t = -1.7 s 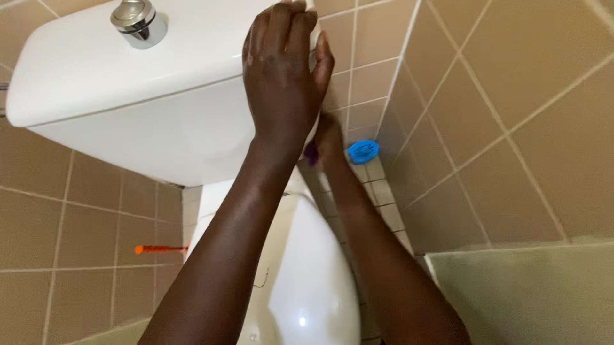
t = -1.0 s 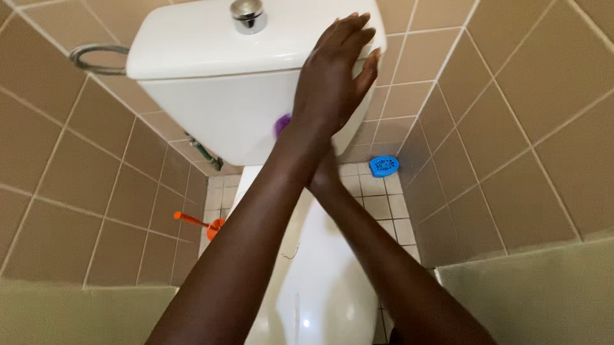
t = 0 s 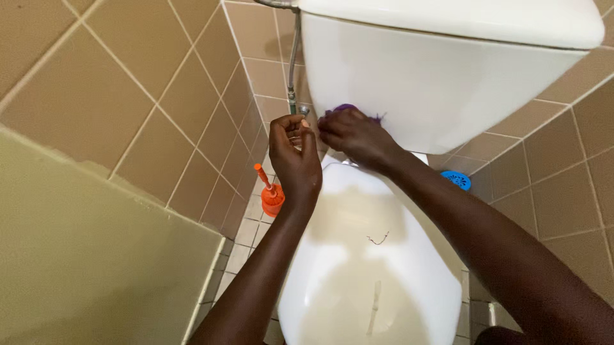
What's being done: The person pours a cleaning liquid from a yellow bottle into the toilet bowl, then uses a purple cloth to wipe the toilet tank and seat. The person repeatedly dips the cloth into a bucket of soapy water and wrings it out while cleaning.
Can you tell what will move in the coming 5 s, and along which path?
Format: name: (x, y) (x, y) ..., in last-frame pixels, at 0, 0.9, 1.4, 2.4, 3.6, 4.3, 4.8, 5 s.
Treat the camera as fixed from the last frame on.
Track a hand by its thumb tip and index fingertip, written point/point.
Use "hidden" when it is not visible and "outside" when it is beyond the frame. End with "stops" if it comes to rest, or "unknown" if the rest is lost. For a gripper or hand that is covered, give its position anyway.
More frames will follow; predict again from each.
purple cloth: (349, 112) outside (307, 51) (317, 18) (353, 111) outside outside outside
left hand: (306, 123)/(300, 118) outside (314, 55)/(298, 57) (318, 40)/(318, 36) (337, 99)/(346, 106) (329, 44)/(363, 48) (286, 51)/(304, 51) (295, 21)/(298, 16)
right hand: (333, 145)/(321, 133) (339, 7)/outside (350, 13)/outside (340, 21)/outside unknown

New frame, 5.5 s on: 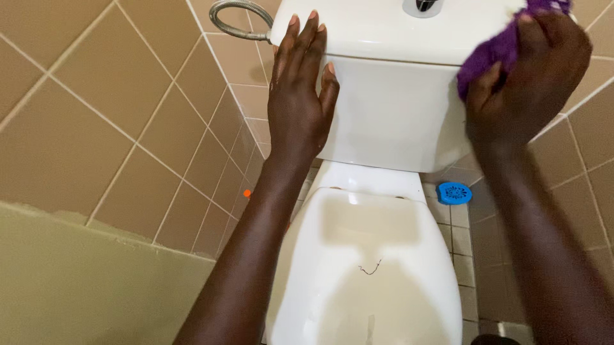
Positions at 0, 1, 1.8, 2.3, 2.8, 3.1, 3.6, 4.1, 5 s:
purple cloth: (497, 53) (440, 166) outside outside outside outside outside outside outside
left hand: (328, 66)/(321, 25) (336, 91)/(323, 54) outside outside outside outside outside outside outside
right hand: (481, 80)/(504, 42) (448, 199)/(426, 189) outside outside outside outside outside outside outside

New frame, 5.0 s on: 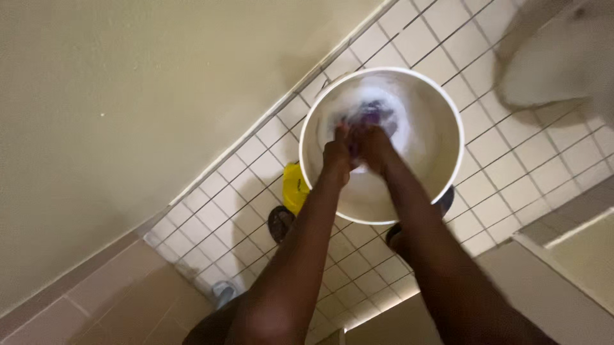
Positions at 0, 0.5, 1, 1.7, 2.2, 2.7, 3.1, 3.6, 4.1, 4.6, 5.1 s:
purple cloth: (363, 123) (352, 141) (363, 137) (357, 148) (373, 140) (351, 162) (358, 153) (359, 168) (373, 168) (380, 184) (377, 191)
left hand: (345, 135)/(345, 134) (340, 128)/(349, 133) (344, 125)/(349, 147) (354, 127)/(359, 134) (353, 144)/(351, 138) (347, 129)/(354, 129) (356, 143)/(345, 135) (342, 137)/(347, 151) (349, 158)/(360, 154) (359, 169)/(370, 177) (363, 164)/(375, 173)
right hand: (353, 144)/(351, 137) (362, 126)/(371, 131) (357, 122)/(359, 124) (367, 125)/(375, 137) (376, 136)/(374, 134) (354, 156)/(351, 169) (369, 135)/(378, 146) (372, 183)/(367, 180) (403, 171)/(400, 149) (396, 162)/(401, 151) (387, 174)/(385, 173)

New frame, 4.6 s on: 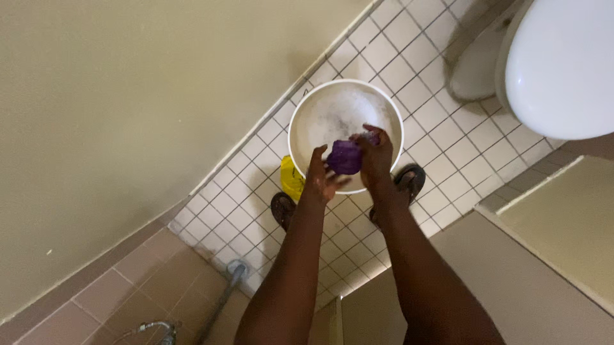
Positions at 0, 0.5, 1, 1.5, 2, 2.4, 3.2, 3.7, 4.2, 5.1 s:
purple cloth: (344, 157) (341, 162) (344, 176) (361, 179) (351, 165) (350, 172) hidden hidden (339, 221) (396, 286)
left hand: (328, 145)/(338, 153) (331, 141)/(342, 150) (355, 155)/(350, 167) (369, 181)/(376, 183) (373, 178)/(365, 174) (373, 182)/(360, 179) (364, 186)/(352, 185) (354, 190)/(343, 185) (344, 239)/(330, 217) (381, 298)/(376, 261)
right hand: (357, 138)/(361, 130) (346, 145)/(346, 145) (337, 144)/(334, 146) (356, 165)/(338, 147) (335, 159)/(324, 150) (342, 156)/(339, 157) (354, 156)/(358, 159) (351, 161)/(356, 164) (351, 208)/(350, 206) (413, 315)/(431, 305)

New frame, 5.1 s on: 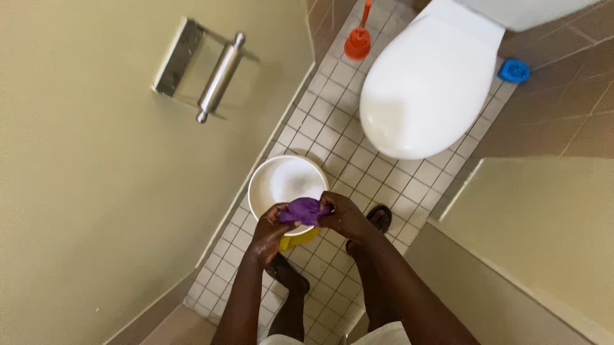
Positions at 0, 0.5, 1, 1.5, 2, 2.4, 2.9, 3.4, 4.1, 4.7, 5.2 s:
purple cloth: (304, 212) (387, 169) (494, 101) outside outside outside outside outside outside outside outside
left hand: (299, 222)/(294, 206) (345, 167)/(340, 157) (502, 139)/(466, 106) (529, 64)/(527, 51) outside outside outside outside outside outside outside
right hand: (315, 221)/(323, 212) (395, 173)/(415, 168) (512, 92)/(501, 69) outside outside outside outside outside outside outside outside

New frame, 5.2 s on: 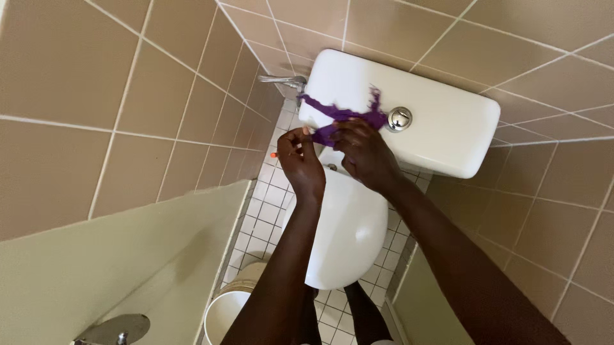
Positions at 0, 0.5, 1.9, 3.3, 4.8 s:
purple cloth: (345, 119) (323, 82) (418, 135) (334, 79) (335, 135)
left hand: (305, 131)/(305, 133) (324, 136)/(314, 126) (333, 142)/(321, 123) (303, 152)/(294, 135) (311, 163)/(310, 158)
right hand: (348, 153)/(332, 141) (339, 98)/(328, 86) (386, 156)/(394, 134) (307, 115)/(303, 90) (337, 157)/(326, 148)

